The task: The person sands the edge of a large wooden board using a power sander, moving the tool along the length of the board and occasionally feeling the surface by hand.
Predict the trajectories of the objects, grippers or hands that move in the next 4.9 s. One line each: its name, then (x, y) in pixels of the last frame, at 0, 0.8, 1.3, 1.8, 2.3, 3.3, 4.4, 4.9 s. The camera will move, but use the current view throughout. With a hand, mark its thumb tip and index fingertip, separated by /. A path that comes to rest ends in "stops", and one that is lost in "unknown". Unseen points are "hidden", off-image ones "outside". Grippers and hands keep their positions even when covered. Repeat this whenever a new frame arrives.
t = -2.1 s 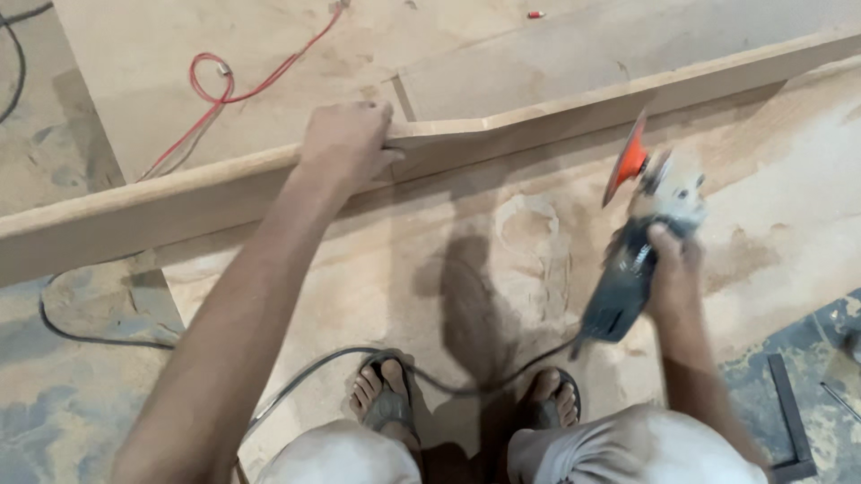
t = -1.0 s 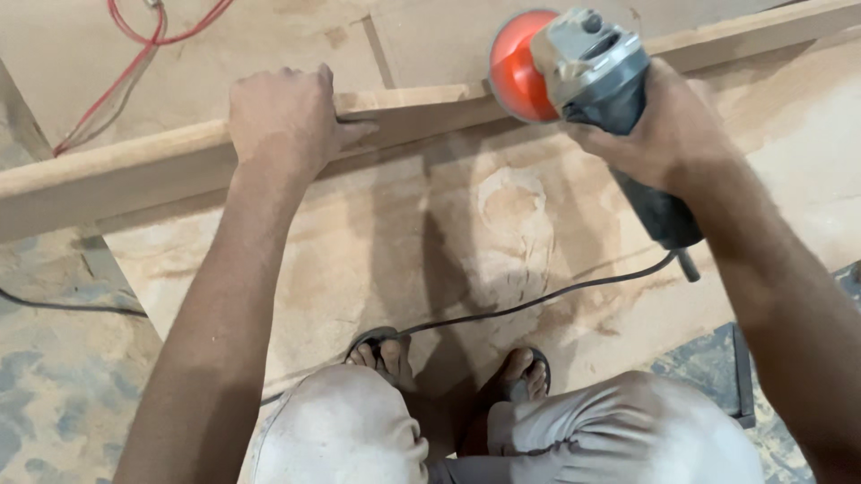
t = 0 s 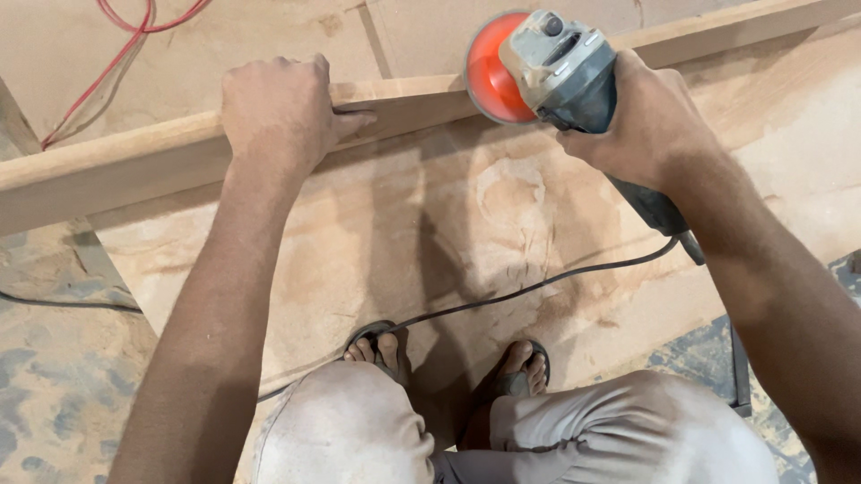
angle grinder sander with orange disc: (584, 97) (582, 100) (582, 102) (667, 77) (699, 105) (604, 116) (811, 75) (853, 72)
long notched wooden board: (404, 106) (404, 106) (404, 103) (407, 102) (405, 105) (411, 105) (456, 96) (507, 80)
left hand: (373, 129)/(307, 98) (369, 127)/(310, 96) (369, 127)/(305, 98) (372, 128)/(309, 99) (374, 131)/(309, 102) (374, 130)/(309, 100) (369, 126)/(303, 95) (438, 105)/(436, 90)
right hand: (568, 140)/(610, 82) (567, 140)/(615, 85) (565, 144)/(614, 88) (644, 117)/(680, 71) (684, 91)/(678, 73) (586, 152)/(610, 98) (769, 109)/(817, 75) (810, 104)/(842, 62)

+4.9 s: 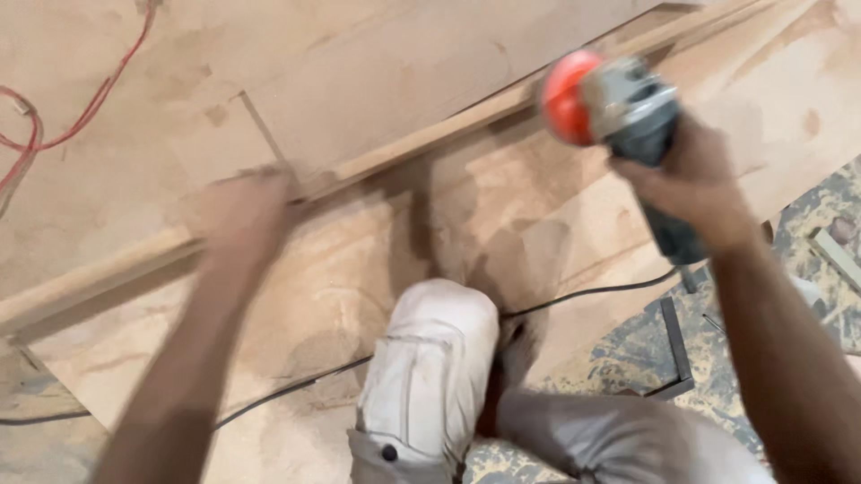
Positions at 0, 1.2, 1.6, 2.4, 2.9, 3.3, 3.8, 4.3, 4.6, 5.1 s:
angle grinder sander with orange disc: (643, 134) (704, 79) (823, 42) outside (828, 51) (805, 50) outside outside outside outside
long notched wooden board: (363, 168) (421, 141) (430, 129) (481, 116) (484, 109) (487, 107) (485, 111) (602, 69) (576, 126) (542, 107)
left hand: (301, 204)/(298, 190) (376, 167)/(348, 157) (398, 156)/(370, 143) (466, 134)/(445, 119) (468, 127)/(443, 114) (467, 130)/(442, 118) (466, 131)/(443, 119) (589, 86)/(565, 77) (581, 107)/(566, 100) (555, 107)/(540, 98)
right hand: (614, 165)/(638, 123) (678, 108)/(703, 70) (788, 73)/(819, 41) (833, 51)/outside (799, 82)/(831, 45) (788, 86)/(816, 51) outside outside outside outside

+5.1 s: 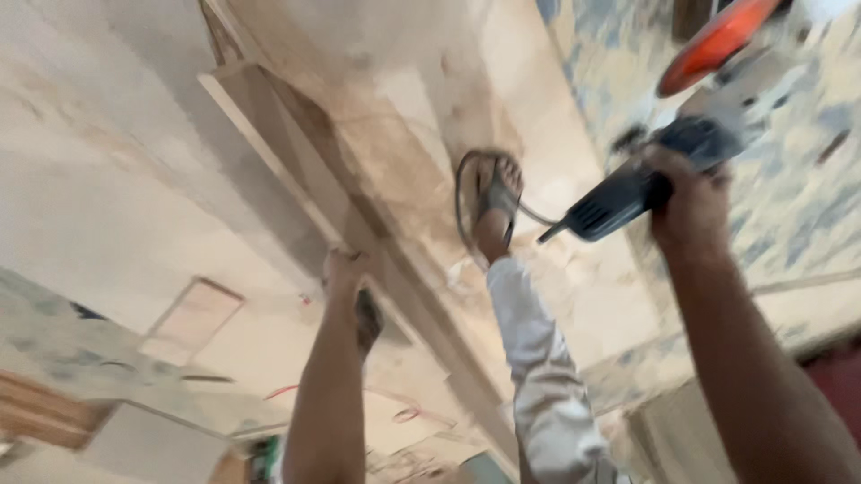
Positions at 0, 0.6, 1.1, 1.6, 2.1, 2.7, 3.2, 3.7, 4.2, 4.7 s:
angle grinder sander with orange disc: (679, 148) hidden hidden outside outside outside outside (430, 446) (430, 441) (435, 459)
long notched wooden board: (370, 262) (400, 306) (426, 326) (421, 321) (419, 353) stops
left hand: (368, 255)/(360, 255) (355, 252)/(349, 246) (355, 239)/(358, 238) (364, 251)/(365, 232) (368, 276)/(345, 271) (406, 348)/(417, 335) (411, 352)/(415, 342) stops
right hand: (655, 158)/(677, 133) outside outside outside outside outside (420, 477)/(439, 479) (414, 451)/(435, 463) (412, 448)/(442, 454) (415, 460)/(438, 475)

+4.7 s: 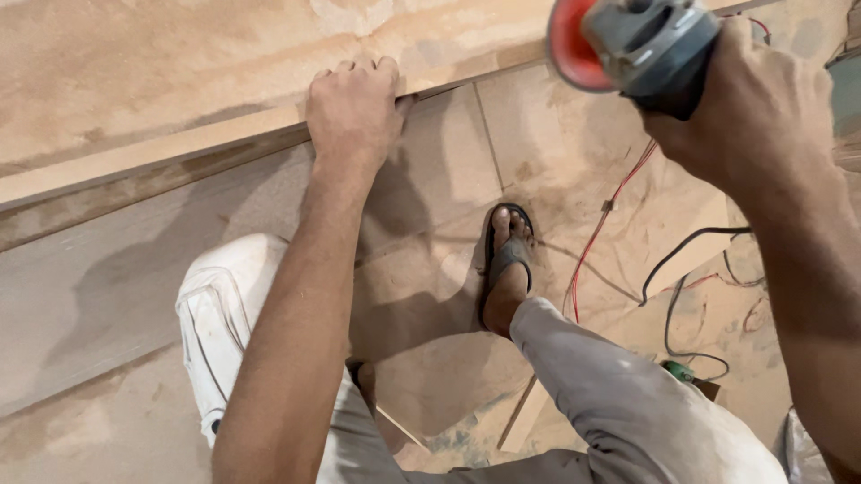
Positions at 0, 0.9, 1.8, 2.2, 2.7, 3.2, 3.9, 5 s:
angle grinder sander with orange disc: (666, 60) (608, 76) (726, 72) (617, 88) (779, 76) (754, 78) (765, 86) (773, 87)
right hand: (649, 118)/(717, 55) (618, 130)/(668, 70) (686, 119)/(757, 49) (629, 131)/(688, 86) (742, 112)/(813, 52) (731, 123)/(799, 70) (733, 121)/(800, 62) (743, 121)/(816, 72)

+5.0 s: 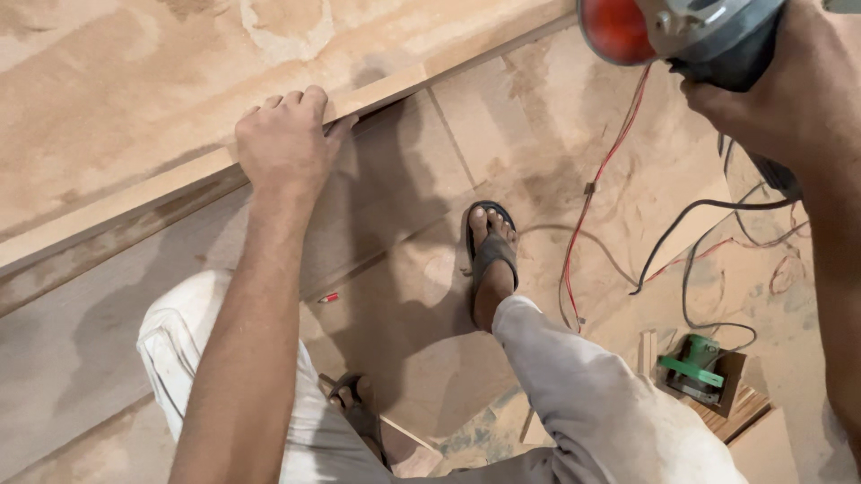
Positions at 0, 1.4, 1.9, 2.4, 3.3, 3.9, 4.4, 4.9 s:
angle grinder sander with orange disc: (720, 47) hidden hidden (511, 144) (554, 186) stops
long notched wooden board: (363, 97) (285, 135) (174, 182) (318, 115) (447, 79) (390, 94) (379, 122) (248, 174)
left hand: (348, 126)/(313, 114) (325, 132)/(317, 109) (362, 107)/(342, 94) (428, 83)/(407, 15) (531, 81)/(543, 41) (345, 148)/(330, 129) (277, 217)/(283, 171) (130, 400)/(127, 326)

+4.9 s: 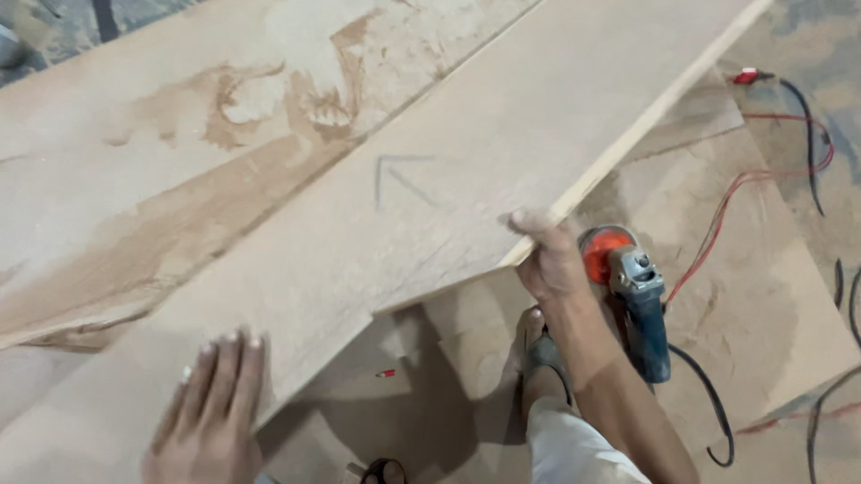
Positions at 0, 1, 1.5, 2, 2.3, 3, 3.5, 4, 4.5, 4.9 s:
angle grinder sander with orange disc: (639, 298) (639, 298) (638, 288) (657, 304) (746, 349) (687, 371) (700, 374) (695, 357) (569, 275) (540, 271)
long notched wooden board: (357, 242) (243, 301) (268, 286) (312, 262) (267, 289) (280, 307) (280, 337) (295, 294) (291, 309) (294, 310)
left hand: (229, 405)/(246, 342) (241, 389)/(266, 349) (168, 372)/(188, 329) (191, 363)/(215, 307) (211, 383)/(238, 315) (273, 360)/(298, 328) (399, 395)/(376, 338) (335, 385)/(324, 301) (313, 385)/(306, 300) (315, 382)/(310, 299)
right hand: (520, 218)/(517, 213) (610, 239)/(605, 240) (616, 313)/(651, 291) (640, 315)/(659, 293) (758, 347)/(739, 318) (718, 387)/(681, 336) (736, 389)/(690, 340) (706, 365)/(686, 341) (550, 314)/(594, 285) (520, 309)/(563, 273)

